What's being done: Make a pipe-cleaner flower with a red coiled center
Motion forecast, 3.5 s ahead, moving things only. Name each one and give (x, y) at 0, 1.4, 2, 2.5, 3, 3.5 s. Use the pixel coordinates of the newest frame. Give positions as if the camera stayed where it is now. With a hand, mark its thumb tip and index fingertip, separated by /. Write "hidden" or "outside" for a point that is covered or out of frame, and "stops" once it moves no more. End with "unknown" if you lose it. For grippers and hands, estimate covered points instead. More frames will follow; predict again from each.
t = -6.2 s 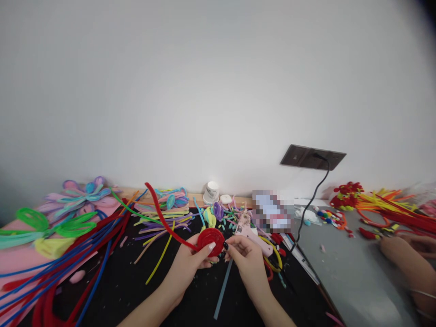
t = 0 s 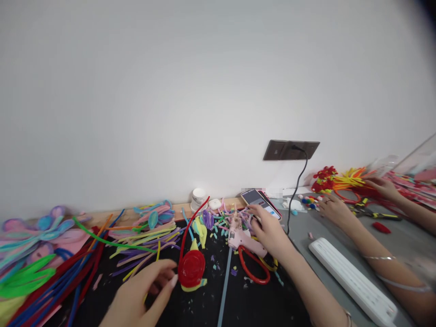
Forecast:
left hand: (174, 280)/(174, 270) (184, 254)/(181, 245) stops
right hand: (255, 220)/(247, 208) (220, 251)/(212, 253) (270, 226)/(264, 208) (269, 219)/(264, 202) (277, 215)/(271, 195) (255, 246)/(252, 239)

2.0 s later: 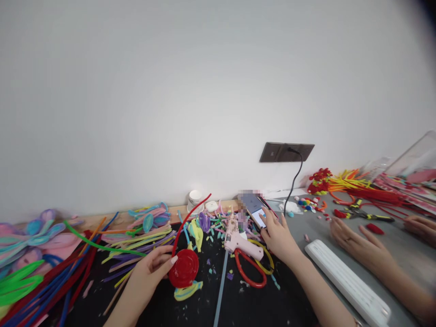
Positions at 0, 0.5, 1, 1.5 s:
right hand: (266, 228)/(261, 210) (266, 221)/(261, 204) (273, 217)/(267, 197) (252, 249)/(248, 241)

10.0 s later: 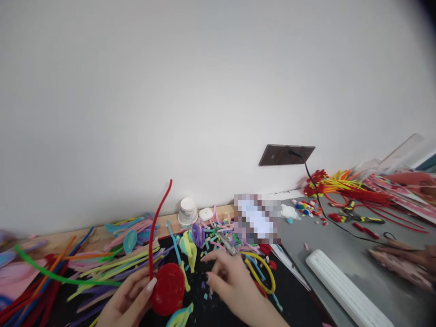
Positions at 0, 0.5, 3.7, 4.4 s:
red coiled pipe-cleaner disc with tail: (168, 289) (180, 294) hidden (181, 293)
left hand: (155, 280)/(154, 267) (166, 291)/(164, 274) unknown
right hand: (208, 272)/(204, 263) (203, 284)/(199, 301) unknown

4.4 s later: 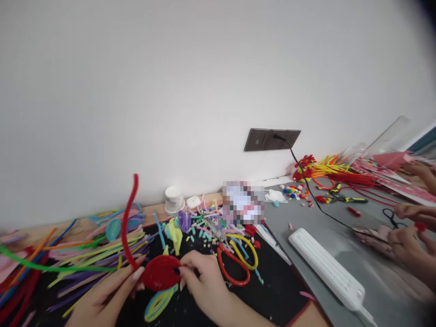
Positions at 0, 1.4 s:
left hand: (141, 275)/(142, 266) (155, 282)/(147, 306)

